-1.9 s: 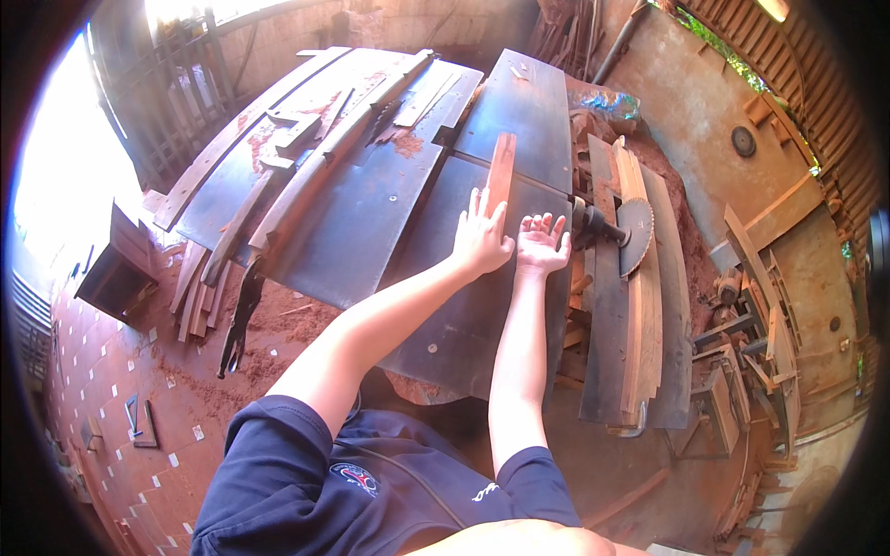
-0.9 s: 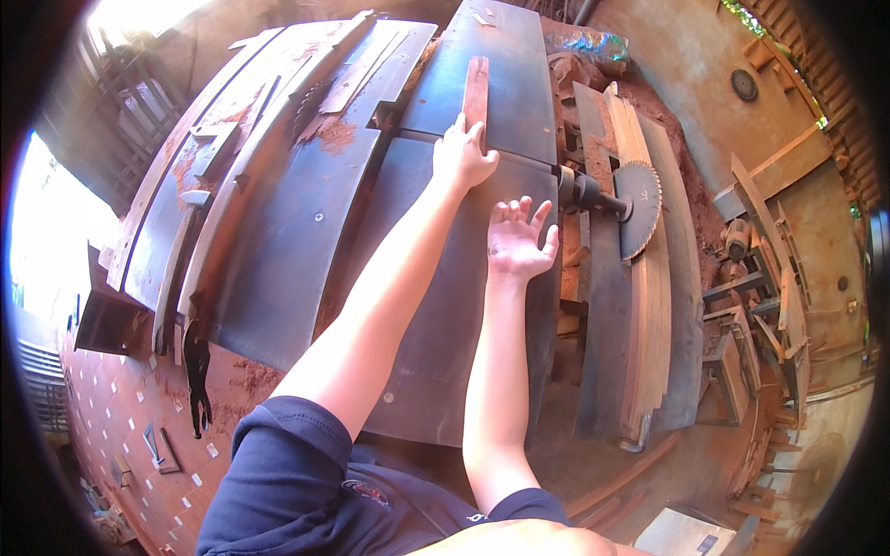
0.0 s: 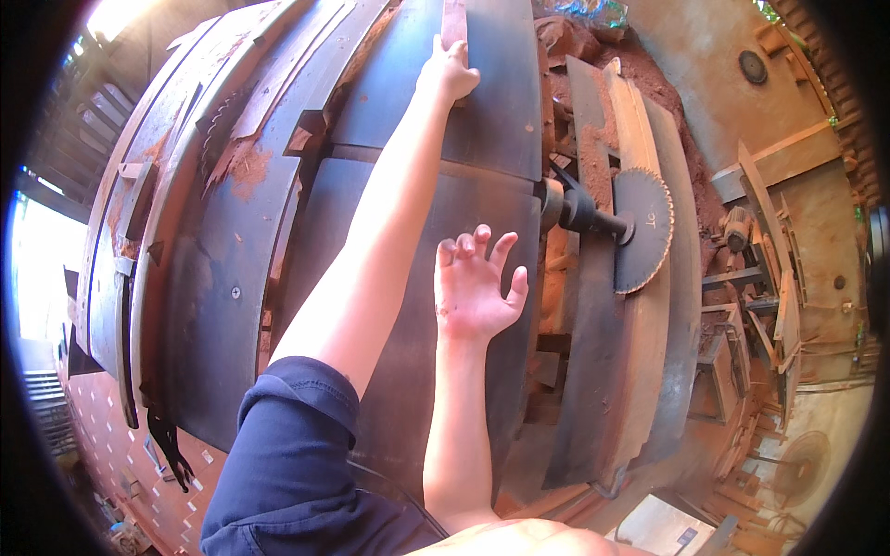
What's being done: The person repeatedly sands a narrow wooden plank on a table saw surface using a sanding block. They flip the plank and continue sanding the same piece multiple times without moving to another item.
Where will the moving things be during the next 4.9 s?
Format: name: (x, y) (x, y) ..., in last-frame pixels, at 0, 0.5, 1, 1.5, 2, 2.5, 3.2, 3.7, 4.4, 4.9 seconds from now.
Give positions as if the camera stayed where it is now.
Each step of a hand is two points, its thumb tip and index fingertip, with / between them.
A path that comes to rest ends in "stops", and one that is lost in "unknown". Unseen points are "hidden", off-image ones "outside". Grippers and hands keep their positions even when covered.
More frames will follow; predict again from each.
narrow reddish wooden plank: (455, 31) (441, 54) (362, 300) (337, 436) (333, 431) (339, 425) (353, 357) (386, 284) (394, 267) (397, 251)
left hand: (473, 71)/(460, 40) (448, 103)/(446, 80) (378, 377)/(375, 333) (347, 507)/(335, 478) (349, 501)/(343, 477) (351, 490)/(348, 465) (365, 427)/(364, 391) (395, 349)/(403, 288) (402, 313)/(419, 262) (411, 283)/(433, 234)
right hand: (525, 269)/(512, 235) (528, 249)/(513, 217) (533, 244)/(521, 212) (538, 245)/(525, 214) (535, 244)/(525, 216) (535, 244)/(524, 218) (534, 246)/(522, 218) stops

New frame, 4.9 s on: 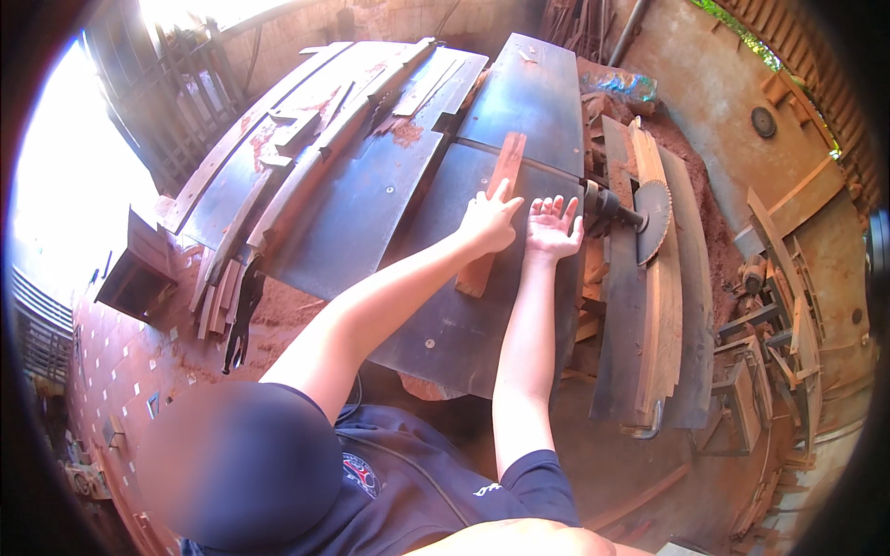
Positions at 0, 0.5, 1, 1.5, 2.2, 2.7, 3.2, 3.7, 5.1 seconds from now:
narrow reddish wooden plank: (495, 206) (502, 189) (507, 175) (508, 168) (514, 154) (530, 130) (522, 108) (523, 153) (440, 318)
left hand: (502, 227)/(519, 199) (509, 207)/(526, 182) (515, 191)/(524, 161) (516, 180)/(518, 148) (521, 162)/(524, 135) (539, 129)/(538, 108) (529, 110)/(531, 92) (531, 162)/(534, 138) (446, 357)/(457, 315)
right hand: (583, 217)/(574, 198) (582, 217)/(574, 199) (583, 220)/(575, 200) (582, 220)/(575, 199) (577, 218)/(571, 197) (582, 226)/(577, 205) (579, 222)/(572, 201) (601, 225)/(595, 204) (589, 221)/(583, 204)

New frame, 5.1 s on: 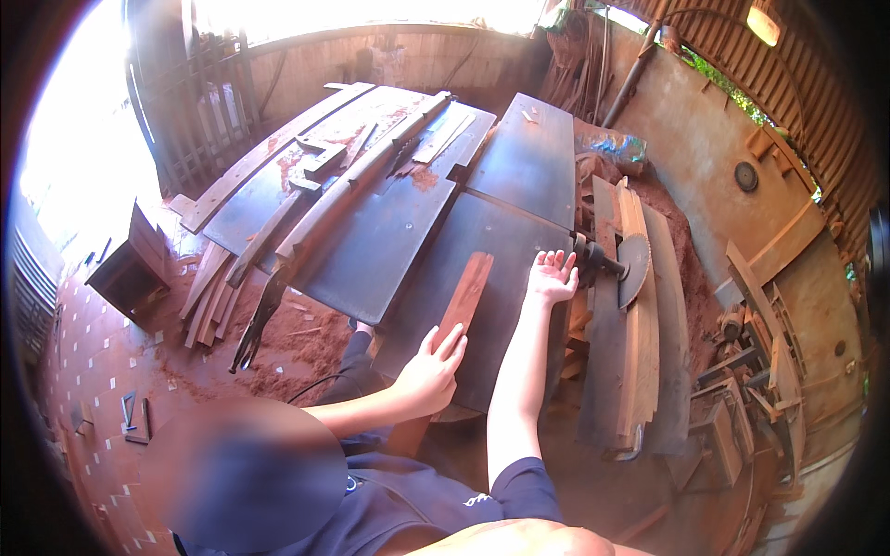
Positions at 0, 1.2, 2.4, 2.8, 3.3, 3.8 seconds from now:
narrow reddish wooden plank: (446, 342) (499, 259) (523, 228) (525, 222) (522, 215) (529, 198)
left hand: (448, 378)/(462, 340) (510, 272)/(517, 234) (529, 231)/(530, 208) (533, 224)/(533, 203) (534, 209)/(536, 191) (536, 181)/(535, 165)

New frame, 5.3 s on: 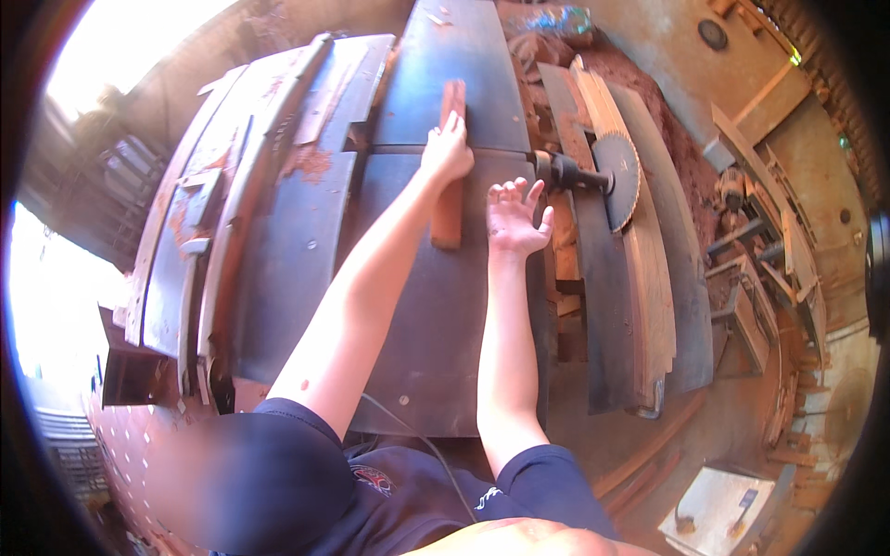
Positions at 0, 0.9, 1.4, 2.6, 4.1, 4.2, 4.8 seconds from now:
narrow reddish wooden plank: (449, 157) (417, 360) (416, 358) (441, 144) hidden hidden (453, 78)
left hand: (455, 141)/(458, 90) (439, 442)/(442, 405) (406, 467)/(417, 444) (430, 210)/(431, 182) (461, 80)/(446, 71) (461, 81)/(446, 73) (451, 112)/(435, 106)

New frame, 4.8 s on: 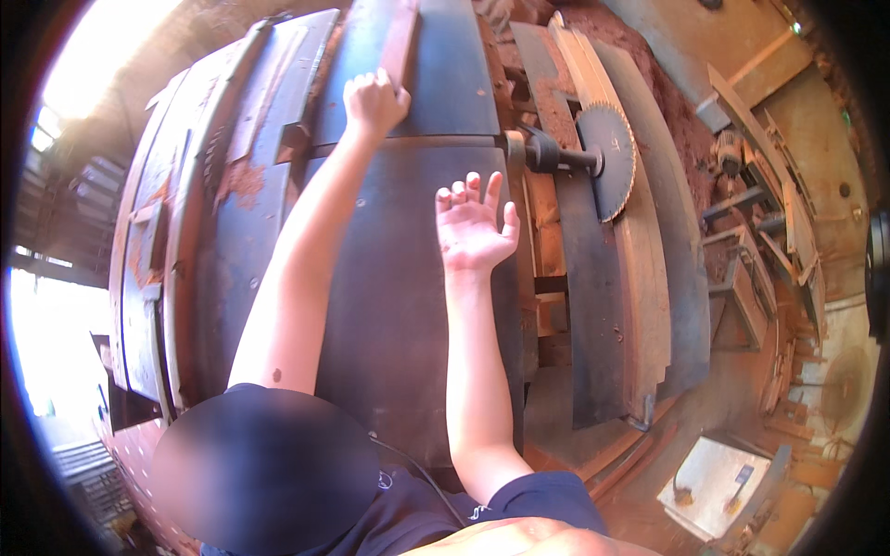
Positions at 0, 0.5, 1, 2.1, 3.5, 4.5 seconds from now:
narrow reddish wooden plank: (399, 49) (384, 252) (386, 420) (400, 323) (419, 165) (418, 126)
left hand: (400, 88)/(382, 84) (390, 338)/(361, 306) (403, 490)/(386, 478) (417, 331)/(408, 275) (437, 166)/(430, 119) (437, 103)/(435, 70)

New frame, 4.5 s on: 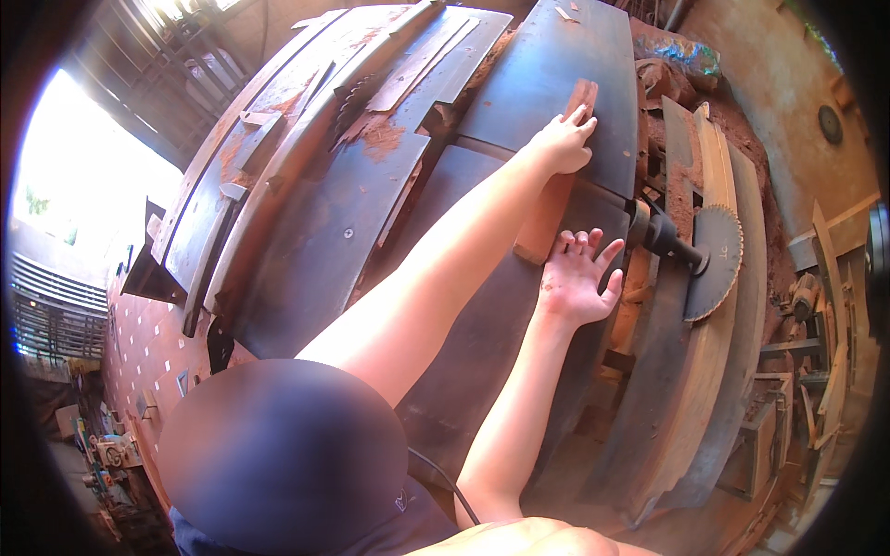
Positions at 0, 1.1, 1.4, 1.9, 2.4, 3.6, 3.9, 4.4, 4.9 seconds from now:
narrow reddish wooden plank: (562, 164) (581, 135) (552, 197) (452, 347) (415, 401) (447, 371) (449, 367) (467, 336) (500, 280)
left hand: (588, 151)/(596, 118) (603, 129)/(609, 100) (574, 188)/(585, 152) (475, 349)/(496, 306) (401, 492)/(420, 470) (415, 457)/(446, 433) (417, 455)/(447, 430) (444, 423)/(473, 397) (481, 377)/(509, 348)
right hand: (624, 273)/(620, 242) (640, 283)/(636, 251) (660, 287)/(659, 257) (636, 272)/(634, 244) (634, 270)/(632, 243) (635, 272)/(632, 244) (634, 270)/(630, 241) (629, 262)/(625, 232) (618, 253)/(610, 218)

